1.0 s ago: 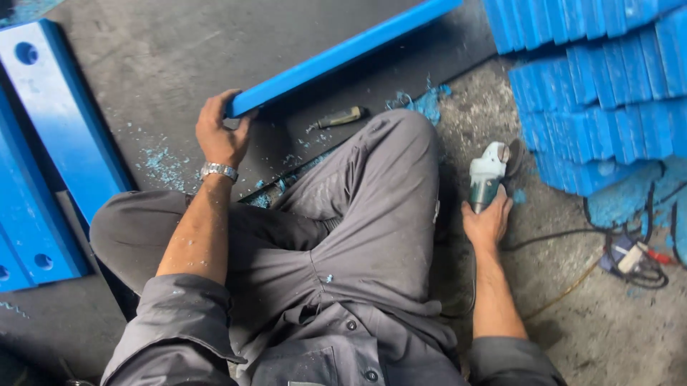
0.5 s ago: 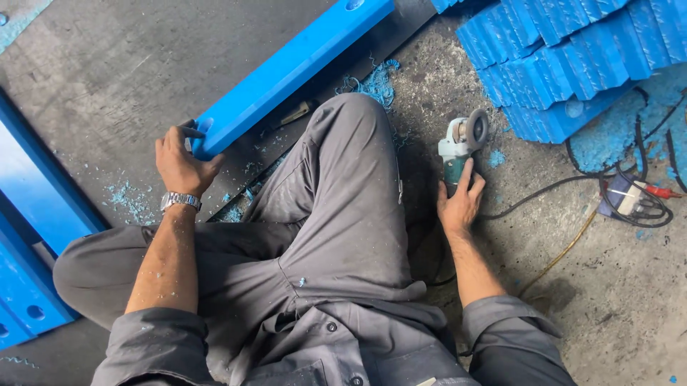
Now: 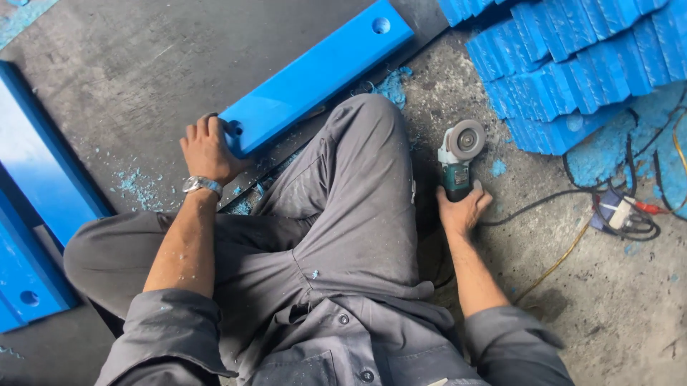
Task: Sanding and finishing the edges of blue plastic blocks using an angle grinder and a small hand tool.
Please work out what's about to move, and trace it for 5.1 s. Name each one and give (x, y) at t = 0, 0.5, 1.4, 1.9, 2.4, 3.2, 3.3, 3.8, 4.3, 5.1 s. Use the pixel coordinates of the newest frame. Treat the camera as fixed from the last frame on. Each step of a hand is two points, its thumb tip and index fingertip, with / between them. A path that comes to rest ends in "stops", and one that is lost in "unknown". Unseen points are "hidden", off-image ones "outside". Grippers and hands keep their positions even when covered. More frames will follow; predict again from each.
blue plastic block with two holes: (313, 77) (280, 101) (278, 97) (280, 93) (282, 93) (283, 92) (285, 90) (279, 93) (282, 91) (293, 91)
green and silver angle grinder: (458, 157) (432, 182) stops
small deburring hand tool: (311, 113) (295, 135) (270, 130) (274, 126) (320, 93) (314, 112) (309, 129) (299, 112) (310, 85) (414, 8)
left hand: (247, 159)/(223, 126) (230, 173)/(192, 131) (245, 173)/(198, 125) (245, 172)/(202, 124) (249, 172)/(208, 123) (247, 171)/(204, 123) (248, 171)/(203, 123) (248, 171)/(212, 120) (251, 168)/(212, 123) (252, 172)/(209, 129)
right hand: (440, 191)/(477, 180) (293, 153)/(295, 133) (243, 146)/(246, 133) (256, 140)/(255, 130) (304, 106)/(304, 93) (296, 125)/(299, 112) (288, 145)/(290, 133) (275, 126)/(281, 113) (289, 98)/(296, 88) (392, 11)/(404, 4)

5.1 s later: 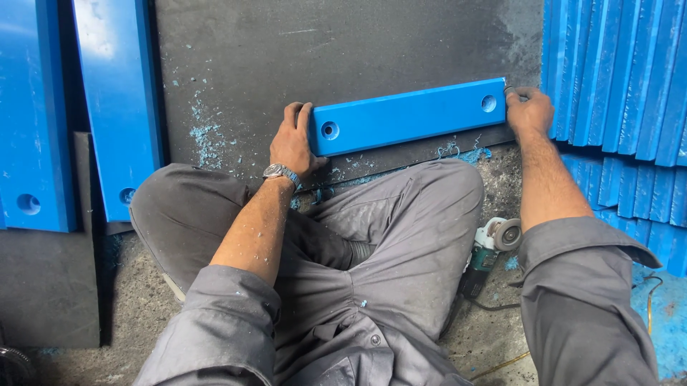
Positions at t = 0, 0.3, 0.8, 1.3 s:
small deburring hand tool: (514, 94) (513, 92) (467, 102) (372, 114)
right hand: (507, 92)/(517, 91) (505, 88)/(515, 89) (461, 97)/(466, 99) (367, 116)/(371, 113)

